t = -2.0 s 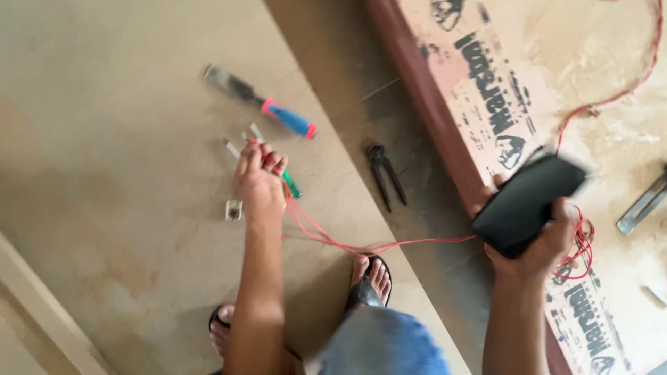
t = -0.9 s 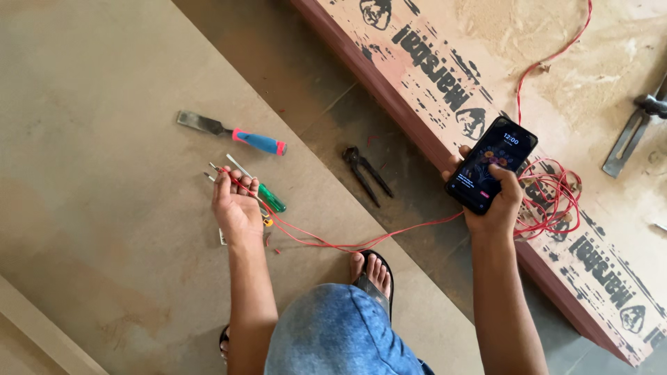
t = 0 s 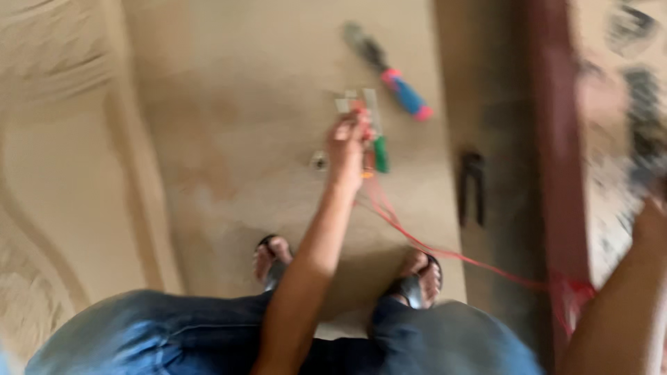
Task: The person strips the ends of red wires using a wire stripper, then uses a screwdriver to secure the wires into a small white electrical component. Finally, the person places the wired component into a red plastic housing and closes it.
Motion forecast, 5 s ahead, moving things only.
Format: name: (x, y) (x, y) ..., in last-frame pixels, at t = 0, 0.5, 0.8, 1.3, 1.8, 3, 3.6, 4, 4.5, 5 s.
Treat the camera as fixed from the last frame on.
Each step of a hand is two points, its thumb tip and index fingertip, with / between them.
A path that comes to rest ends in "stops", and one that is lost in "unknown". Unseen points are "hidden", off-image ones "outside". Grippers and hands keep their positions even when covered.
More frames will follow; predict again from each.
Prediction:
red electrical wire: (417, 243) (410, 244) (411, 242) (395, 260) (390, 228) (384, 232) (383, 233) (385, 232) (386, 237) (385, 238)
left hand: (362, 119)/(364, 114) (390, 142)/(390, 142) (347, 150)/(347, 155) (352, 171)/(355, 174) (344, 160)/(349, 160) (359, 167)/(352, 175) (356, 169)/(350, 175) (358, 164)/(355, 172) (366, 162)/(363, 171) (365, 162)/(357, 173)
right hand: outside/(663, 172) (433, 97)/(422, 73) (420, 51)/(409, 56) (364, 181)/(371, 166) (375, 152)/(377, 150) (382, 132)/(374, 133) (382, 136)/(373, 135) stops

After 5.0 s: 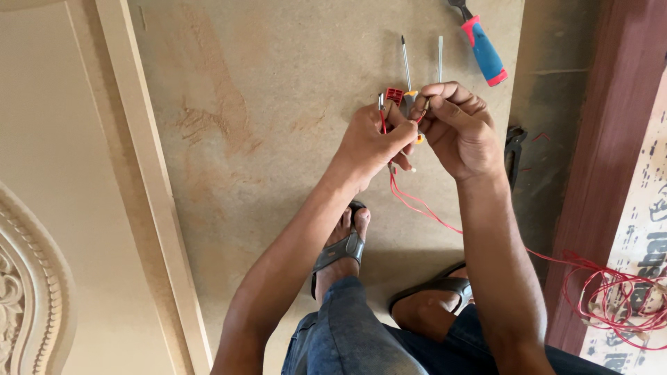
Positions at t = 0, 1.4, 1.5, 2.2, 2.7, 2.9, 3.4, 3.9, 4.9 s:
red electrical wire: (427, 211) (429, 208) (429, 209) (423, 208) (425, 207) (436, 181) (446, 186) (414, 185) (421, 195)
green-handled screwdriver: (440, 69) (440, 69) (440, 69) (440, 69) (440, 69) (440, 69) (440, 69) (445, 74) (440, 98)
left hand: (415, 125)/(403, 136) (407, 117)/(410, 128) (406, 112)/(412, 128) (395, 118)/(399, 128) (393, 122)/(398, 131) (397, 136)/(400, 137) (420, 245)/(422, 229) (358, 104)/(364, 105) (359, 87)/(370, 92)
right hand: (440, 99)/(428, 93) (428, 107)/(425, 97) (427, 108)/(425, 98) (413, 110)/(410, 102) (412, 116)/(409, 105) (427, 104)/(423, 87) (417, 107)/(418, 99) (398, 113)/(409, 97) (452, 127)/(458, 109)

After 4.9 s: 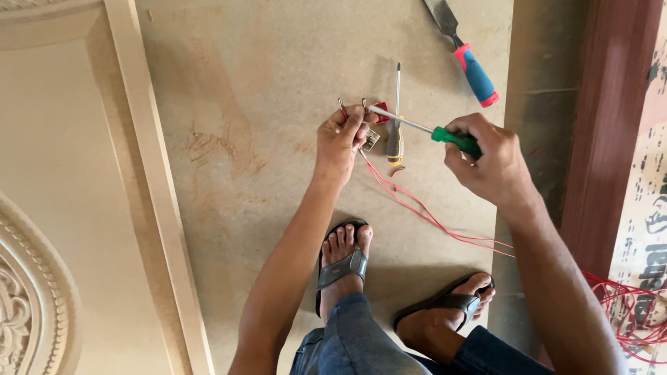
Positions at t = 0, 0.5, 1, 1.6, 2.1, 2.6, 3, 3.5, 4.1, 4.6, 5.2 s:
green-handled screwdriver: (436, 132) (433, 136) (435, 137) (435, 140) (433, 144) stops
right hand: (450, 146)/(455, 128) (447, 146)/(452, 131) (452, 147)/(452, 133) (434, 146)/(444, 137) (429, 148)/(436, 143) (427, 153)/(436, 143) (428, 146)/(435, 144) (428, 144)/(430, 140) (426, 151)/(436, 143) stops

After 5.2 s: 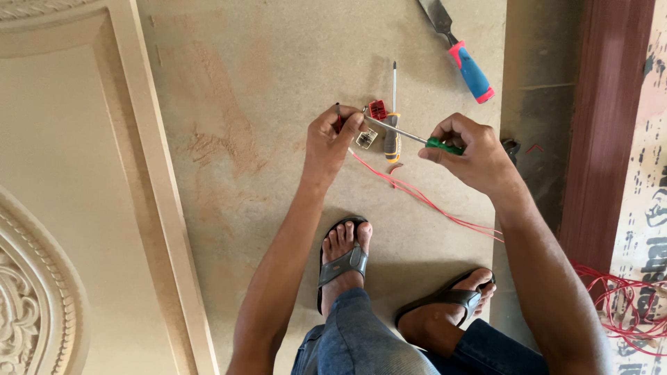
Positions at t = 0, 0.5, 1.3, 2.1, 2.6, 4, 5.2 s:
green-handled screwdriver: (430, 143) (429, 144) (429, 143) (431, 141) (429, 149) (454, 134) (434, 135)
left hand: (359, 117)/(362, 118) (360, 116)/(363, 118) (359, 117)/(362, 119) (359, 117)/(362, 119) (360, 118)/(364, 117) (355, 101)/(373, 103) (367, 104)/(381, 103)
right hand: (422, 152)/(436, 141) (428, 141)/(430, 145) (425, 151)/(434, 143) (423, 148)/(433, 143) (431, 143)/(432, 152) (460, 132)/(463, 142) (433, 142)/(452, 125)

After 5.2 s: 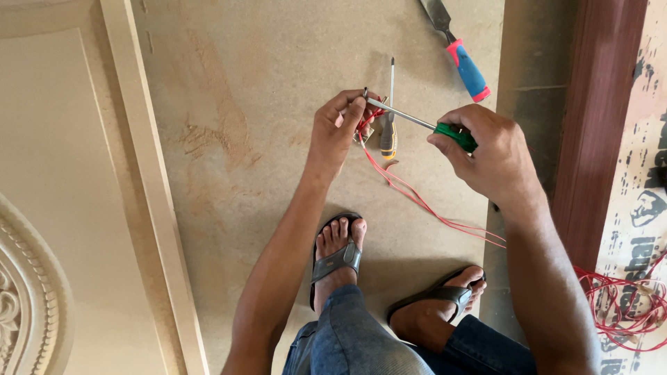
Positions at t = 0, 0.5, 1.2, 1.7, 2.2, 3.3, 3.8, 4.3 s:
red electrical wire: (423, 204) (424, 206) (422, 208) (420, 208) (417, 207) (409, 200) (411, 189) (414, 190)
green-handled screwdriver: (438, 129) (439, 132) (439, 139) (433, 128) (444, 113) (410, 83) stops
small white plug component: (364, 135) (364, 135) (364, 135) (364, 135) (364, 135) (376, 115) (381, 98) (391, 95)
left hand: (363, 100)/(377, 100) (362, 101)/(378, 102) (362, 109)/(376, 104) (357, 99)/(374, 100) (344, 109)/(353, 115) (356, 123)/(361, 120) (372, 122)/(371, 113) (371, 123)/(372, 102)
right hand: (429, 140)/(448, 123) (429, 144)/(449, 123) (428, 147)/(446, 137) (426, 136)/(443, 125) (442, 123)/(452, 116) (375, 134)/(380, 102) (389, 110)/(385, 81) (399, 98)/(396, 77)

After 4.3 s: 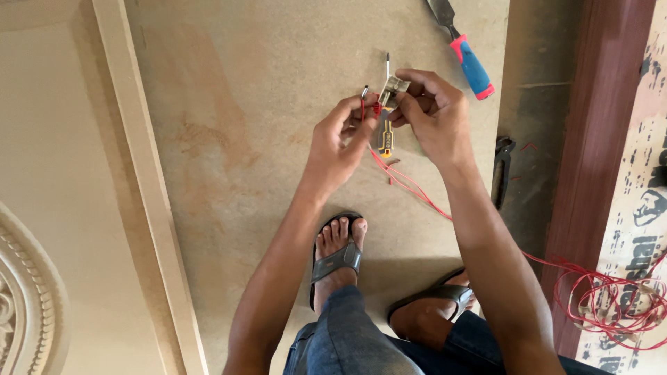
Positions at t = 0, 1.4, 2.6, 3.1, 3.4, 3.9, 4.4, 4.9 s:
red electrical wire: (415, 190) (414, 205) (416, 195) (415, 200) (417, 194) (418, 195) (419, 193) (417, 199)
small white plug component: (393, 93) (422, 113) (427, 112) (422, 114) (427, 114) hidden hidden hidden
left hand: (371, 121)/(372, 99) (378, 128)/(382, 116) (364, 110)/(378, 103) (382, 120)/(384, 107) (371, 111)/(372, 103) (373, 113)/(378, 101) (366, 106)/(370, 98) (380, 112)/(390, 106)
right hand: (401, 95)/(398, 73) (383, 113)/(384, 107) (395, 100)/(396, 101) (392, 99)/(400, 102) (398, 101)/(405, 106) (405, 90)/(406, 95) (403, 88)/(407, 95) (416, 74)/(404, 77)

